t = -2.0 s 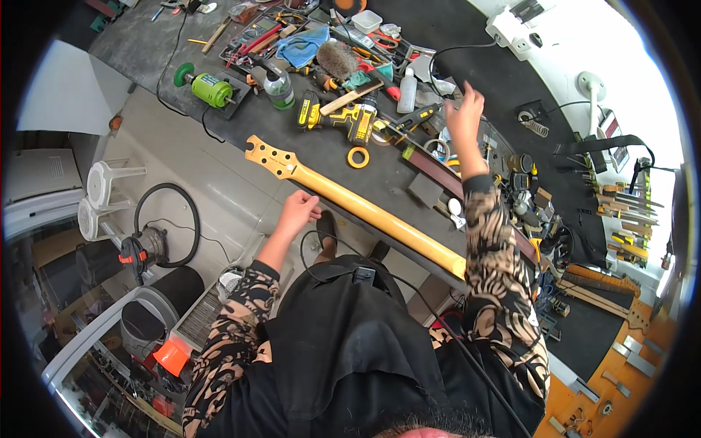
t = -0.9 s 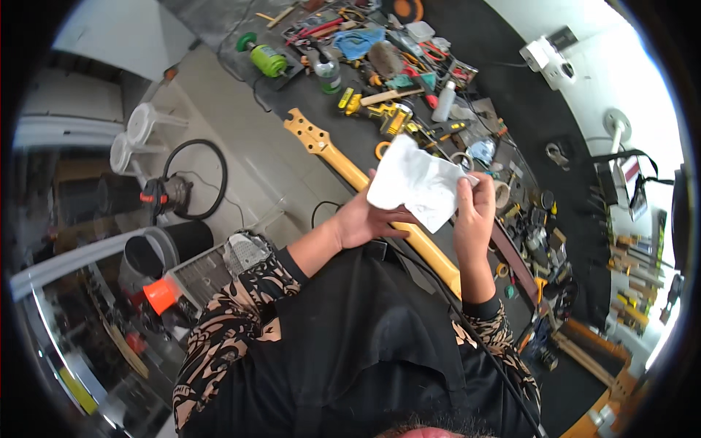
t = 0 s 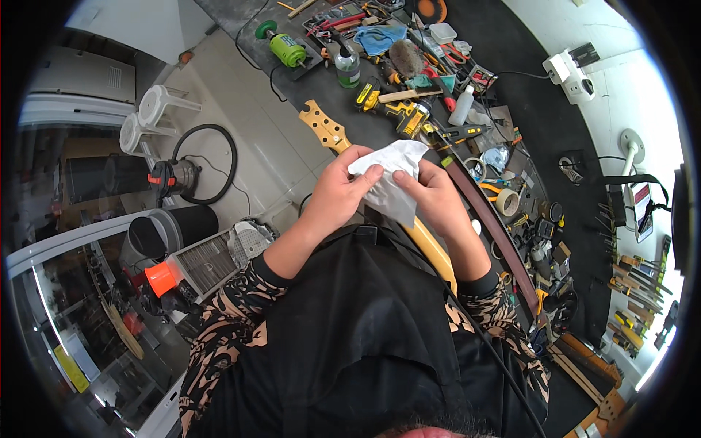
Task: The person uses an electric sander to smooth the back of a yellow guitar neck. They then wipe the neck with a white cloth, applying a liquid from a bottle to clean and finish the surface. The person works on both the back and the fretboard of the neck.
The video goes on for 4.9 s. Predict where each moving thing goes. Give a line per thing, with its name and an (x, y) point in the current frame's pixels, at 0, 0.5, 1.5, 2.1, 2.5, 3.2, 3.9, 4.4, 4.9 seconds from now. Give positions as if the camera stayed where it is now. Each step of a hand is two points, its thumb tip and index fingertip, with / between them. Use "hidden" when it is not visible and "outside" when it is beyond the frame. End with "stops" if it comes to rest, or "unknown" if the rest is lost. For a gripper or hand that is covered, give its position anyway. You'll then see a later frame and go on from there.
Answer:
white cloth: (391, 178) (399, 190) (351, 171) (410, 152) (348, 175) (292, 183) (334, 205) (330, 200) (288, 113)
translucent white plastic bottle: (462, 106) (462, 106) (471, 99) (407, 191) (335, 222) (316, 240) (333, 237) (335, 227) (424, 196)
left hand: (379, 167)/(380, 166) (367, 175)/(376, 173) (331, 171)/(337, 162) (386, 157)/(398, 156) (310, 193)/(327, 186) (261, 197)/(267, 187) (282, 210)/(307, 197) (287, 197)/(312, 189) (286, 128)/(290, 116)
right hand: (398, 170)/(392, 165) (434, 176)/(425, 171) (465, 101)/(485, 96) (426, 196)/(433, 180) (344, 236)/(361, 227) (292, 257)/(311, 222) (320, 263)/(342, 242) (326, 251)/(341, 226) (414, 197)/(425, 187)

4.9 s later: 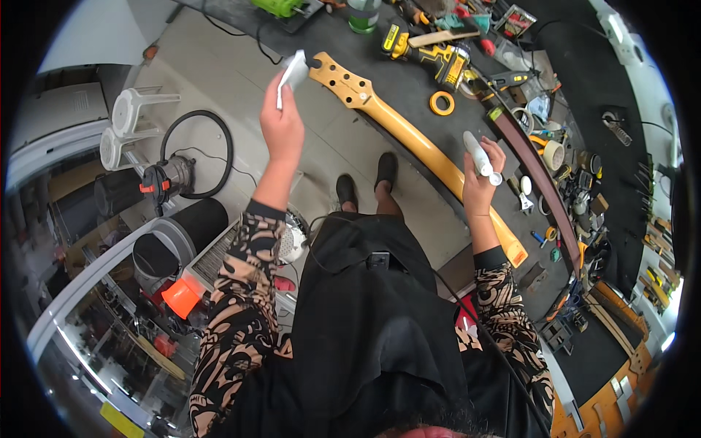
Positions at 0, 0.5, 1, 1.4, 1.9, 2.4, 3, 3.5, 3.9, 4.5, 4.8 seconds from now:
yellow wooden guitar neck: (435, 159) (435, 159) (435, 159) (435, 159) (435, 159) (435, 159) (435, 159) (435, 159) (444, 174) (465, 196) (467, 197)
white cloth: (294, 72) (351, 71) (330, 57) (336, 60) (369, 88) (353, 77) (389, 109) (455, 168) (495, 216) (419, 121) (425, 127)
translucent white plastic bottle: (479, 155) (473, 165) (475, 166) (476, 165) (477, 163) (475, 165) (547, 148) (551, 138) (554, 130) stops
left hand: (296, 91)/(297, 75) (354, 106)/(360, 80) (349, 103)/(350, 68) (369, 116)/(361, 76) (374, 124)/(371, 88) (366, 125)/(365, 87) (403, 153)/(403, 120) (451, 200)/(459, 171) (489, 256)/(494, 224) (433, 157)/(427, 123) (429, 169)/(432, 133)
right hand: (467, 157)/(480, 145) (461, 164)/(475, 153) (463, 165)/(478, 153) (465, 163)/(479, 152) (464, 161)/(479, 151) (461, 162)/(478, 151) (541, 144)/(549, 147) (538, 210)/(549, 197) (503, 264)/(520, 243) (522, 287)/(519, 274) (530, 281)/(525, 276)

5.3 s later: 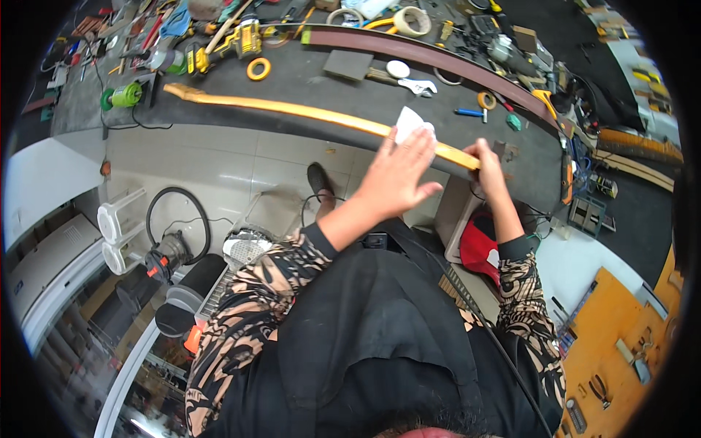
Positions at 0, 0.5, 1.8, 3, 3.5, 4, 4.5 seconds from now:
yellow wooden guitar neck: (325, 115) (306, 126) (312, 117) (319, 115) (304, 108) (312, 113) (340, 100)
white cloth: (413, 125) (437, 151) (429, 132) (333, 107) (385, 105) (462, 127) (492, 114)
left hand: (433, 185)/(426, 138) (440, 201)/(445, 160) (439, 176)/(441, 145) (360, 132)/(352, 106) (418, 149)/(413, 113) (469, 175)/(477, 143) (497, 168)/(518, 139)
right hand: (479, 144)/(463, 158) (450, 158)/(444, 161) (462, 153)/(451, 143) (456, 155)/(451, 135) (466, 148)/(472, 135) (469, 155)/(478, 141) (500, 139)/(510, 126)

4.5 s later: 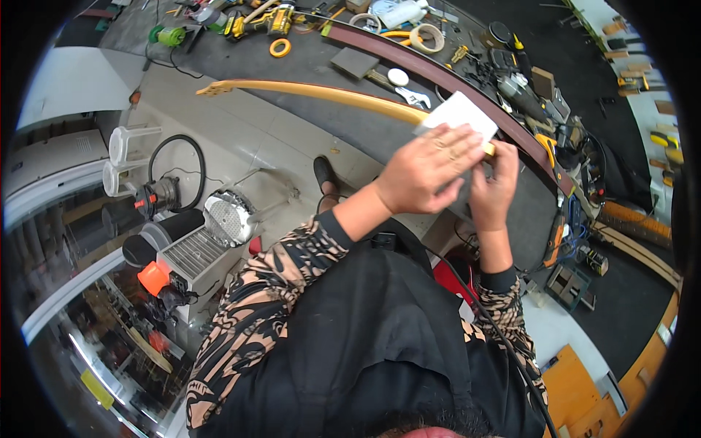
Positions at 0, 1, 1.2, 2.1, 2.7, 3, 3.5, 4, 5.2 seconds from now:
yellow wooden guitar neck: (345, 97) (364, 102) (359, 101) (356, 102) (372, 100) (351, 94) (345, 91) (354, 107) (359, 114)
white cloth: (459, 119) (235, 82) (237, 77) (238, 61) (509, 153) (501, 153) (412, 103) (239, 59) (203, 68)
left hand: (456, 179)/(482, 149) (259, 89)/(243, 74) (260, 96)/(251, 73) (265, 81)/(247, 57) (487, 210)/(512, 180) (475, 201)/(508, 182) (410, 155)/(428, 124) (260, 81)/(251, 60) (213, 77)/(204, 63)
right hand: (474, 157)/(485, 143) (504, 170)/(515, 160) (505, 170)/(515, 161) (489, 183)/(500, 176) (489, 180)/(504, 162) (488, 183)/(500, 161) (486, 178)/(499, 168) (487, 190)/(500, 184) (476, 190)/(482, 177)

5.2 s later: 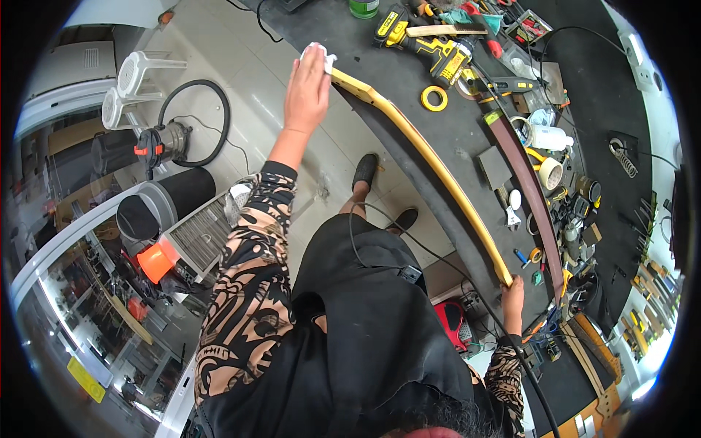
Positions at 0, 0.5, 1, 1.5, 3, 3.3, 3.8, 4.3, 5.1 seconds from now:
yellow wooden guitar neck: (436, 164) (448, 156) (451, 154) (461, 155) (459, 160) (456, 160) (447, 162) (446, 165) (443, 168)
white cloth: (320, 56) (332, 53) (310, 63) (327, 58) (365, 84) (379, 81) (349, 90) (392, 78) (384, 82)
left hand: (330, 77)/(325, 50) (325, 67)/(323, 58) (309, 69)/(305, 62) (332, 60)/(338, 55) (345, 86)/(349, 81) (381, 88)/(367, 67) (335, 97)/(336, 88) (394, 78)/(391, 72) (389, 82)/(388, 80)

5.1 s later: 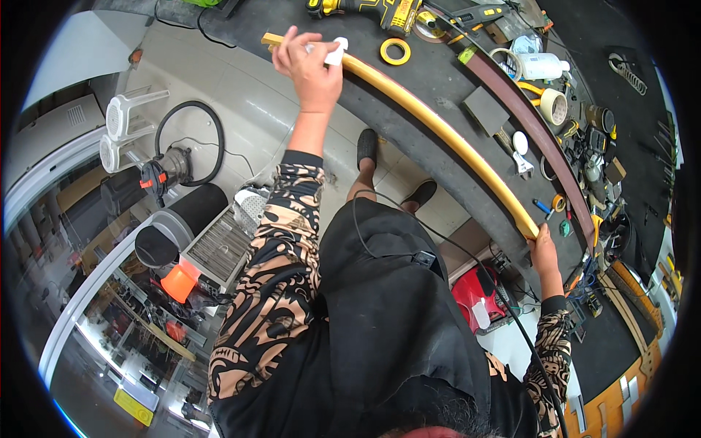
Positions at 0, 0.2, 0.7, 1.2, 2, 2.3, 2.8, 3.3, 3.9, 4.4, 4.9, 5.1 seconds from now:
yellow wooden guitar neck: (440, 127) (439, 127) (441, 127) (439, 126) (435, 121) (434, 123) (432, 123) (431, 125) (432, 122) (429, 122) stops
white cloth: (335, 51) (297, 34) (364, 61) (397, 99) (340, 57) (297, 47) (278, 44) (256, 44) (298, 51) (270, 42) (252, 48) (251, 46)
left hand: (341, 50)/(338, 48) (307, 33)/(304, 29) (361, 66)/(358, 61) (395, 89)/(399, 90) (338, 58)/(327, 59) (302, 45)/(291, 51) (283, 42)/(270, 45) (256, 36)/(253, 44) (304, 50)/(289, 50) (271, 39)/(261, 44) (250, 43)/(247, 46) (252, 40)/(246, 41)
right hand: (531, 243)/(540, 231) (531, 241)/(540, 229) (531, 242)/(541, 230) (531, 240)/(540, 229) (531, 240)/(540, 231) (530, 240)/(539, 233) (530, 241)/(538, 234) (529, 240)/(537, 234) (530, 241)/(538, 233) (528, 241)/(537, 232) (461, 169)/(462, 141) (463, 174)/(467, 145)

